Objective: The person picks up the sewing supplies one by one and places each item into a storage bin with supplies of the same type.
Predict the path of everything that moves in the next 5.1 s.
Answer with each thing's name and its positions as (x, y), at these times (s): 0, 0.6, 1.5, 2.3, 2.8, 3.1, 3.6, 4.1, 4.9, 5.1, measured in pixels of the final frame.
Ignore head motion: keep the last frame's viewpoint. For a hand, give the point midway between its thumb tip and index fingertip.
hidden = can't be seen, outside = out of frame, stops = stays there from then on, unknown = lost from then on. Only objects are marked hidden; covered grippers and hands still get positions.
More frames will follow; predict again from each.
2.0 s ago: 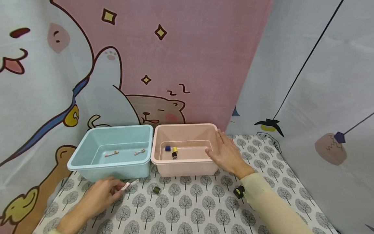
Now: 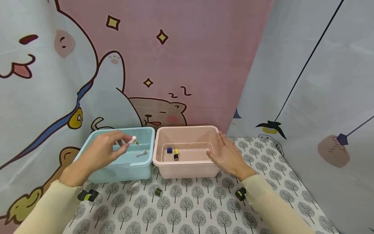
pink clip with charm: (131, 141) (132, 130) (133, 123) (131, 157) stops
left hand: (134, 144) (136, 131) (137, 123) (137, 124) (142, 133) (145, 141) (150, 156) (151, 169) (159, 188) (160, 188)

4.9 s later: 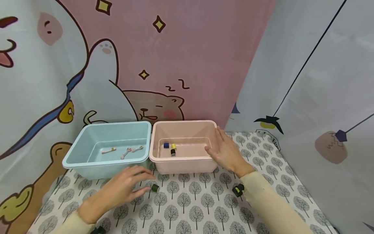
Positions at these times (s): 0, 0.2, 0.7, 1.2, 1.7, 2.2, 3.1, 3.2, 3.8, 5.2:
dark green thread spool: (155, 188) (155, 188) (155, 188) (155, 188) (156, 189) (160, 188) (168, 178) (168, 176) (170, 157) (179, 124)
left hand: (156, 185) (157, 185) (161, 188) (163, 190) (162, 190) (167, 190) (174, 182) (174, 180) (177, 160) (185, 127)

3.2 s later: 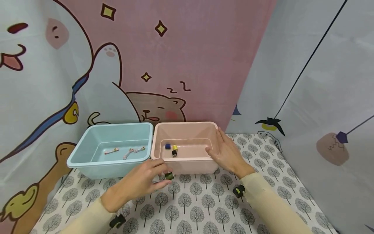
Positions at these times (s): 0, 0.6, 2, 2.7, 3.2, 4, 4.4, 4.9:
dark green thread spool: (169, 175) (171, 158) (180, 125) (186, 120) (188, 121) (190, 148) stops
left hand: (175, 180) (178, 160) (186, 128) (192, 122) (194, 122) (190, 125) (187, 133) (180, 141)

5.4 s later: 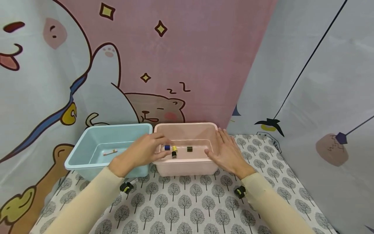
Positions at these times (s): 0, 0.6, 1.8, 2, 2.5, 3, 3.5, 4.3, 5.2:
whitish clip: (131, 184) (131, 184) (131, 184) (131, 184) (131, 184) (133, 187) (134, 189) (136, 189) (143, 186)
left hand: (174, 149) (171, 160) (152, 183) (149, 184) (144, 187) (141, 190) (140, 192) (142, 190) (149, 186)

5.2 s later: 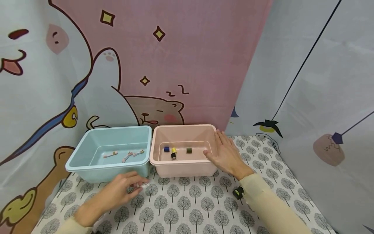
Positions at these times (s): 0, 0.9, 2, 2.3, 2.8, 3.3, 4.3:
whitish clip: (142, 186) (146, 180) (135, 149) (131, 142) (127, 136) (127, 129) (126, 123)
left hand: (149, 187) (152, 181) (141, 151) (138, 143) (134, 136) (133, 129) (131, 124)

